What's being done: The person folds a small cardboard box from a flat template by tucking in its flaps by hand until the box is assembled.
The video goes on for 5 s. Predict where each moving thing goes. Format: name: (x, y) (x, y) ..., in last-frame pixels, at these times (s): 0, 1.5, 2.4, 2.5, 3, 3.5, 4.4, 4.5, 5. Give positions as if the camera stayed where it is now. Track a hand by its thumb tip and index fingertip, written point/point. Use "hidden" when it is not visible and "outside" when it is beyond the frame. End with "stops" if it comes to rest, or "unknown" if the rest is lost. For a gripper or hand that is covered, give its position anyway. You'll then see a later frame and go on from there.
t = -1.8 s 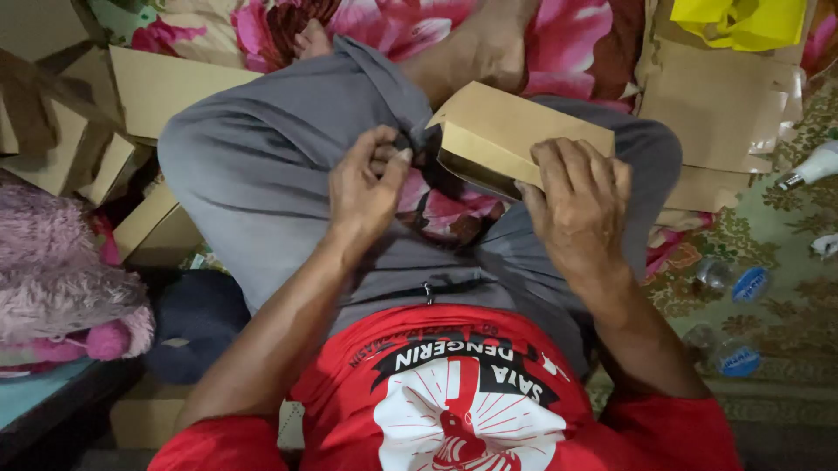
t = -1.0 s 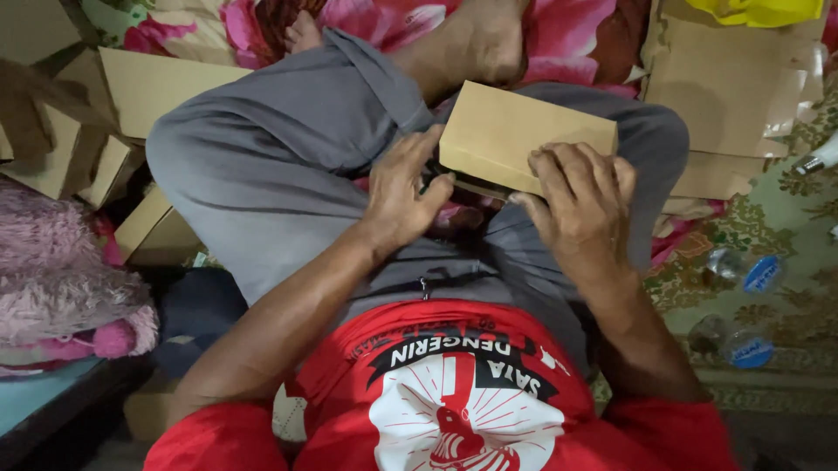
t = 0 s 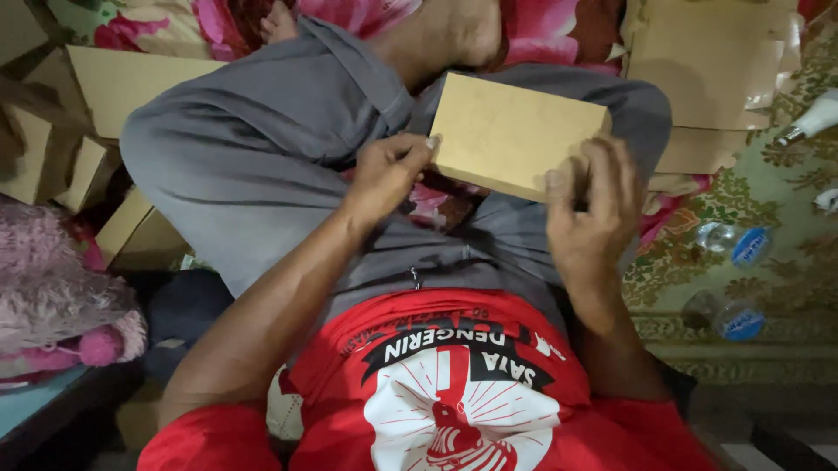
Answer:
small brown cardboard box: (516, 136) (506, 134) (492, 129) (486, 129) (477, 117) (481, 123) (418, 225) (417, 219) (412, 202)
left hand: (433, 148)/(440, 149) (430, 162)/(429, 140) (420, 146)/(424, 162) (405, 139)/(414, 152) (407, 136)/(399, 148) (427, 173)/(417, 173) (423, 234)/(387, 158) (422, 221)/(381, 144) (384, 165)/(373, 115)
right hand: (552, 165)/(580, 144) (567, 183)/(570, 171) (544, 189)/(557, 176) (537, 193)/(551, 178) (533, 184)/(555, 163) (541, 181)/(558, 159) (433, 274)/(425, 262) (420, 274)/(413, 263) (450, 264)/(441, 255)

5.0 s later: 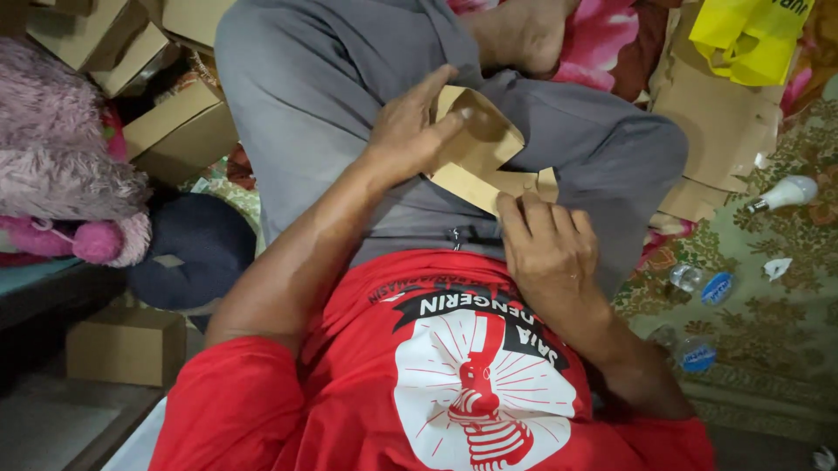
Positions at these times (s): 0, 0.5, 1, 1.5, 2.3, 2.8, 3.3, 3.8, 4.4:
small brown cardboard box: (482, 152) (486, 153) (478, 145) (487, 147) (491, 147) (492, 151) (506, 160) (502, 167) (489, 156)
left hand: (462, 114)/(456, 71) (473, 126)/(462, 77) (469, 120)/(461, 81) (471, 130)/(458, 81) (493, 167)/(477, 92) (483, 128)/(462, 90) (480, 131)/(445, 75) (425, 158)/(437, 84) (449, 159)/(453, 94)
right hand: (510, 212)/(505, 202) (506, 200)/(494, 177) (474, 169)/(508, 116) (497, 158)/(546, 115) (493, 152)/(523, 112) (522, 153)/(525, 148) (511, 230)/(526, 224) (511, 222)/(522, 221) (508, 178)/(516, 165)

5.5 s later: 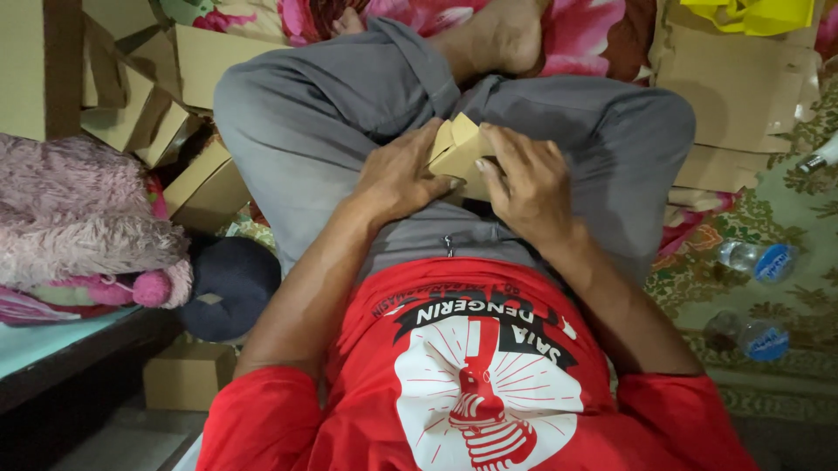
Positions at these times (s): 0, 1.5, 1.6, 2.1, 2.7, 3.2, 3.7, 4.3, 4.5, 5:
left hand: (457, 185)/(442, 119) (459, 187)/(451, 124) (461, 187)/(453, 122) (458, 186)/(442, 125) (465, 177)/(442, 127) (465, 173)/(439, 129) (465, 188)/(445, 127) (466, 183)/(444, 125) (464, 184)/(445, 125) (470, 173)/(451, 126)
right hand: (474, 158)/(480, 124) (490, 144)/(484, 131) (490, 147)/(483, 134) (488, 147)/(485, 133) (490, 148)/(488, 126) (488, 148)/(483, 128) (480, 167)/(487, 143) (483, 158)/(478, 134) (484, 156)/(478, 134) (488, 155)/(483, 145)

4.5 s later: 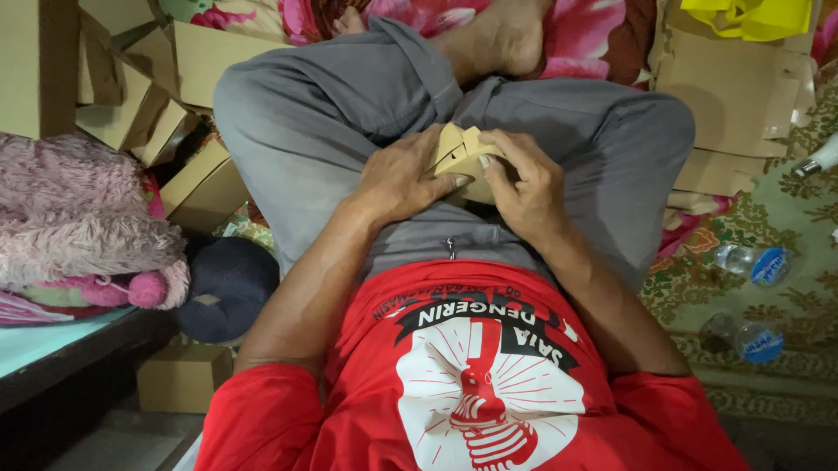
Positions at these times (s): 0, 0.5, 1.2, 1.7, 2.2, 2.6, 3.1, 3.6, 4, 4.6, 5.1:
small brown cardboard box: (466, 162) (465, 164) (461, 167) (462, 167) (468, 166) (471, 165) (474, 167) (475, 165) (471, 164) (490, 160) (524, 183)
left hand: (465, 184)/(446, 126) (472, 173)/(452, 126) (452, 153)/(446, 129) (456, 158)/(446, 129) (461, 178)/(446, 128) (454, 160)/(442, 124) (450, 159)/(441, 127) (456, 150)/(440, 129) (445, 141)/(437, 115) (437, 113)/(446, 106) (476, 140)/(477, 131)
right hand: (485, 156)/(480, 134) (490, 155)/(485, 146) (477, 170)/(474, 167) (479, 159)/(472, 144) (476, 164)/(492, 124) (490, 157)/(508, 125) (513, 143)/(524, 121) (490, 161)/(501, 124) (493, 153)/(498, 124) (501, 114)/(499, 96) (519, 129)/(510, 110)

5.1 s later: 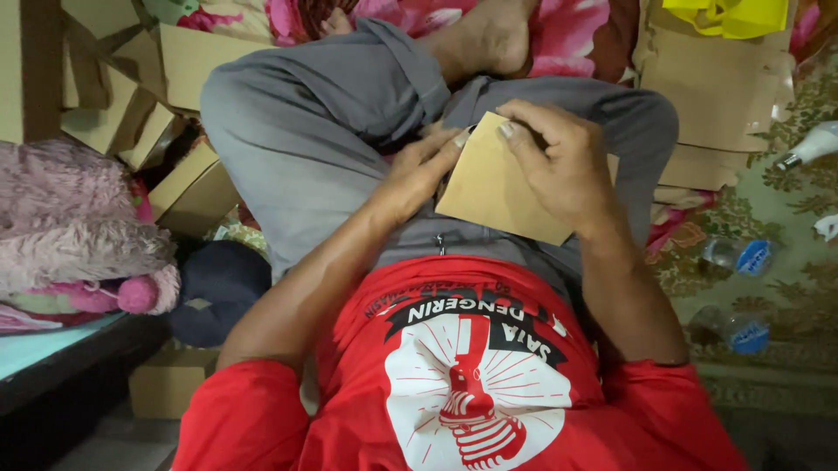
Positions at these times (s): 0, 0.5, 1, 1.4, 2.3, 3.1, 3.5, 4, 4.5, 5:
small brown cardboard box: (513, 181) (517, 188) (517, 200) (515, 202) (511, 198) (510, 196) stops
left hand: (465, 140)/(467, 130) (464, 151)/(475, 146) (462, 161)/(469, 126) (467, 175)/(481, 139) (460, 161)/(481, 142) (469, 176)/(476, 145) (469, 166)/(475, 141) (468, 169)/(473, 141) (460, 163)/(470, 137) (458, 153)/(471, 136)
right hand: (507, 128)/(497, 109) (478, 162)/(491, 124) (467, 201)/(482, 161) (462, 215)/(482, 173) (460, 196)/(477, 166) (470, 185)/(480, 162) (471, 181)/(481, 160) (484, 171)/(490, 156) (549, 163)/(567, 135) (633, 163)/(601, 142)

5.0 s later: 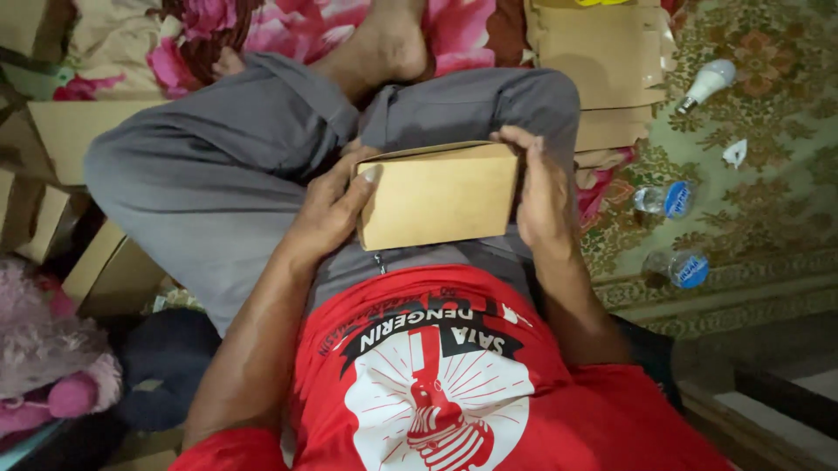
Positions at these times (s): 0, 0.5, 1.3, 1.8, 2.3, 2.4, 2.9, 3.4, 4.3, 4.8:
small brown cardboard box: (437, 195) (420, 203) (405, 197) (395, 185) (382, 202) (378, 204) (374, 203) (370, 208) (371, 200) (375, 201)
left hand: (372, 171)/(383, 151) (365, 170)/(367, 147) (395, 225)/(371, 164) (399, 215)/(365, 153) (339, 207)/(359, 155) (339, 205)/(355, 155) (338, 201)/(350, 155) (340, 206)/(359, 163) (341, 203)/(358, 162) (359, 206)/(363, 165)
right hand: (539, 144)/(508, 129) (506, 169)/(472, 132) (398, 221)/(388, 119) (400, 193)/(402, 160) (376, 232)/(373, 212) (374, 241)/(372, 221) (364, 251)/(363, 231) (363, 261)/(373, 220) (378, 238)/(382, 199) (376, 209)/(389, 192)

